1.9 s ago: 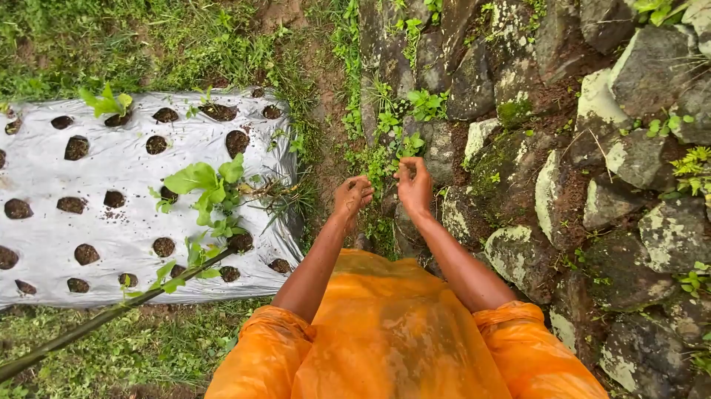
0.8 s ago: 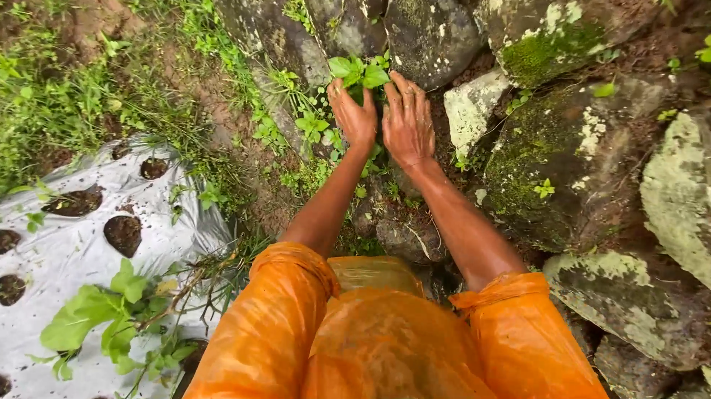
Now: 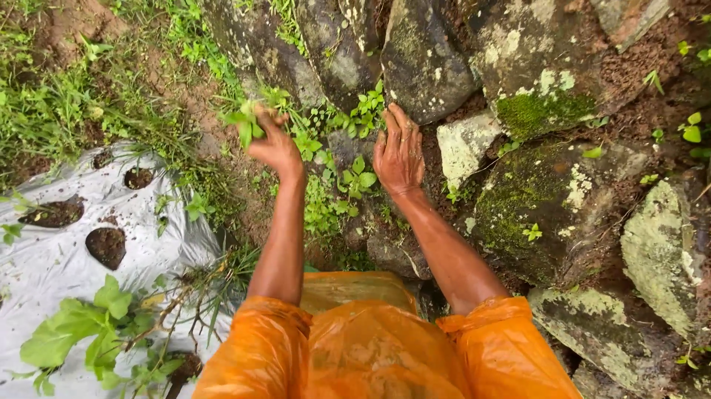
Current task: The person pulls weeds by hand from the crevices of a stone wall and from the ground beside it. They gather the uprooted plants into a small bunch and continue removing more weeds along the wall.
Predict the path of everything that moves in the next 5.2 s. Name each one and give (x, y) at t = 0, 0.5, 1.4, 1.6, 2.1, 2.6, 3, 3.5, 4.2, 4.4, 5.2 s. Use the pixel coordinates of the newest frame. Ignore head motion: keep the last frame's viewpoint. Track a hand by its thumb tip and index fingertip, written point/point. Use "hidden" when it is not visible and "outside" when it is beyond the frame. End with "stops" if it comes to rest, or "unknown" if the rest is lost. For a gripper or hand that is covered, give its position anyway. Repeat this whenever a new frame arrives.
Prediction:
bunch of small green weeds: (247, 121) (335, 108) (373, 108) (381, 120) (317, 150) (349, 172) (354, 180) (344, 184) (325, 148) (338, 163) (304, 130)
left hand: (259, 109)/(243, 102) (357, 126)/(341, 123) (368, 126)/(368, 104) (379, 127)/(384, 91) (323, 181)/(325, 153) (353, 186)/(338, 168) (376, 180)/(345, 178) (351, 183)/(358, 186) (343, 175)/(331, 138) (342, 171)/(339, 152) (317, 130)/(311, 125)
right hand: (384, 132)/(383, 110) (384, 128)/(384, 109) (390, 132)/(389, 113) (392, 132)/(389, 113) (400, 136)/(392, 120) (383, 170)/(374, 153) (381, 178)/(373, 163) (383, 182)/(376, 166) (373, 180)/(366, 166) (362, 177)/(356, 159) (333, 153)/(334, 134)

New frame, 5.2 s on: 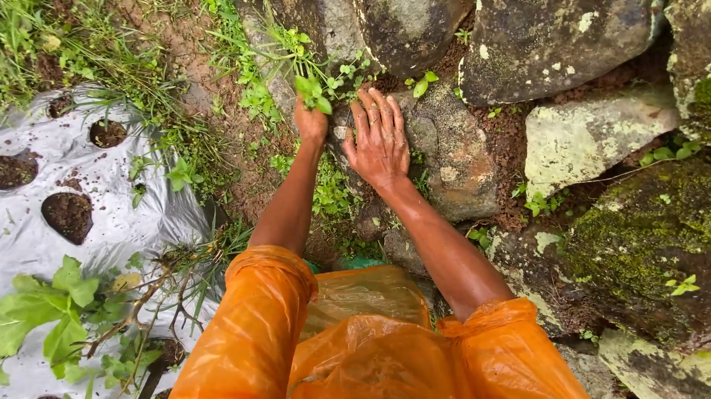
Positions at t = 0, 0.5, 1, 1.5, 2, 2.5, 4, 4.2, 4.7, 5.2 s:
bunch of small green weeds: (312, 94) (282, 149) (326, 157) (298, 125) (349, 64) (367, 74) (304, 58) (299, 64) (303, 64) (292, 126)
left hand: (327, 94)/(320, 87) (300, 144)/(303, 146) (317, 181)/(318, 151) (300, 137)/(306, 132) (353, 91)/(336, 51) (333, 71)/(348, 43) (290, 67)/(294, 56) (311, 82)/(305, 87) (314, 85)/(310, 88) (306, 139)/(305, 142)
right hand: (351, 129)/(355, 104) (349, 134)/(351, 107) (346, 136)/(352, 101) (364, 141)/(365, 113) (376, 127)/(374, 106) (373, 132)/(371, 111) (343, 109)/(347, 90) (346, 105)/(344, 90) (347, 101)/(347, 88) (341, 100)/(337, 92)

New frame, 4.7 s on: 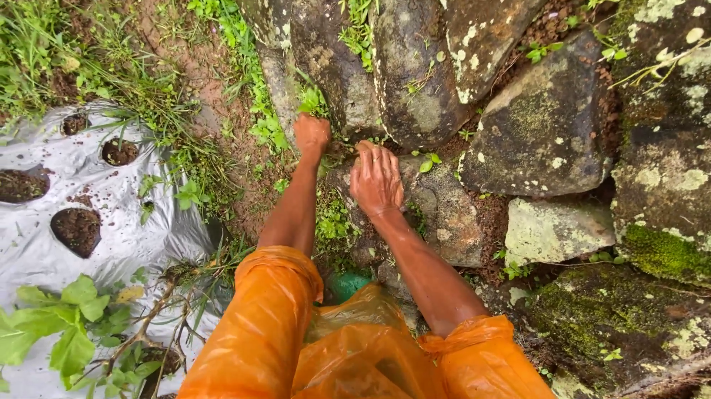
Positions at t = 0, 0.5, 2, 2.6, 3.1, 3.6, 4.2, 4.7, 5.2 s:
bunch of small green weeds: (311, 102) (298, 161) outside outside outside outside hidden hidden hidden
left hand: (322, 127)/(318, 127) (313, 180)/(310, 181) outside outside outside outside outside outside outside
right hand: (358, 161)/(358, 148) (353, 162)/(350, 153) outside outside outside outside outside outside outside

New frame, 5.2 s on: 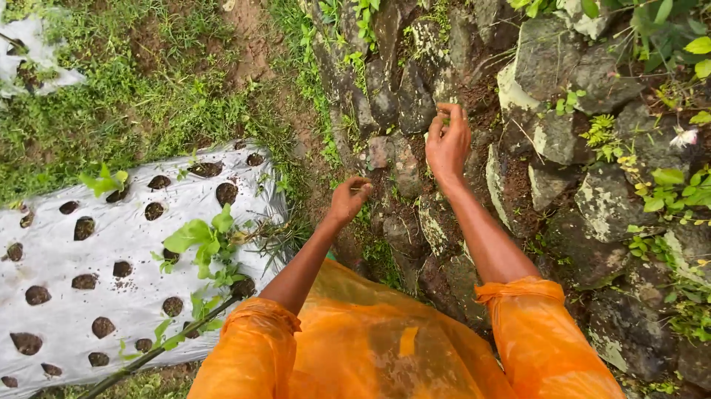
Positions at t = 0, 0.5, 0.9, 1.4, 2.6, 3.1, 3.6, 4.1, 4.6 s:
bunch of broad-leaved weeds: (367, 17) (367, 17) (367, 17) (367, 17) (367, 17) (367, 17) (367, 17) outside outside
left hand: (367, 184)/(367, 181) (393, 19)/(393, 12) outside outside (397, 21)/outside outside outside outside outside
right hand: (442, 123)/(440, 110) outside outside outside outside outside outside outside outside

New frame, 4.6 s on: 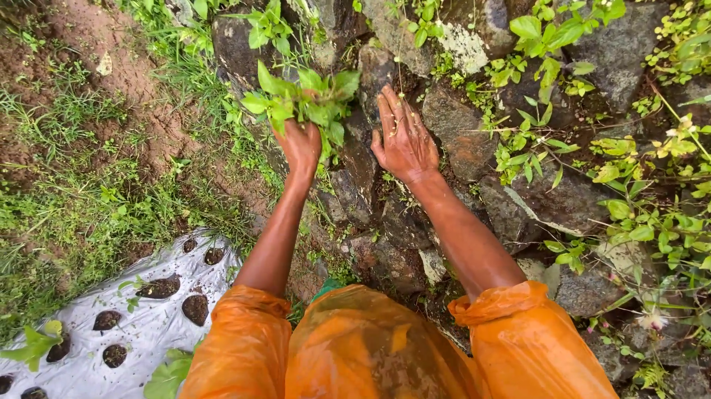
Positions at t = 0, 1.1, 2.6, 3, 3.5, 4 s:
bunch of broad-leaved weeds: (298, 100) (318, 90) (294, 80) (285, 127) (294, 127) (308, 119)
left hand: (314, 121)/(312, 116) (336, 117)/(328, 114) (331, 110)/(327, 112) (306, 114)/(316, 127) (317, 116)/(317, 126) (323, 125)/(323, 142)

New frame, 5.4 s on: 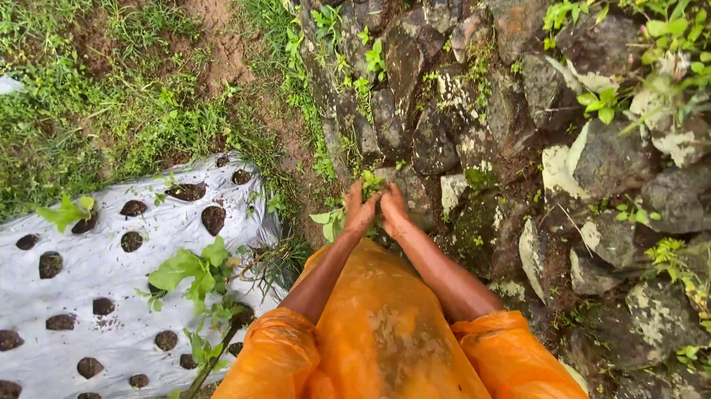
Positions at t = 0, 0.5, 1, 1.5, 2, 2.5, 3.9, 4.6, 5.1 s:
bunch of broad-leaved weeds: (353, 199) (356, 217) (356, 221) (199, 125) (186, 101) stops
small leafy weed sprigs: (375, 59) (375, 59) (375, 59) (375, 59) (375, 59) (374, 55) (361, 46) (340, 67) (358, 96)
left hand: (381, 193)/(361, 178) (363, 235)/(349, 217) (345, 217)/(324, 217) (181, 110)/(172, 135) (349, 97)/(337, 74) (367, 74)/(371, 53) (359, 64)/(354, 46) (348, 74)/(345, 65) (362, 106)/(358, 92)
right hand: (388, 188)/(393, 185) (390, 225)/(381, 226) (374, 219)/(366, 217) (353, 144)/(353, 146) (396, 67)/(389, 43) (386, 68)/(382, 41) (383, 62)/(381, 37) (380, 66)/(381, 35) (378, 69)/(381, 45)

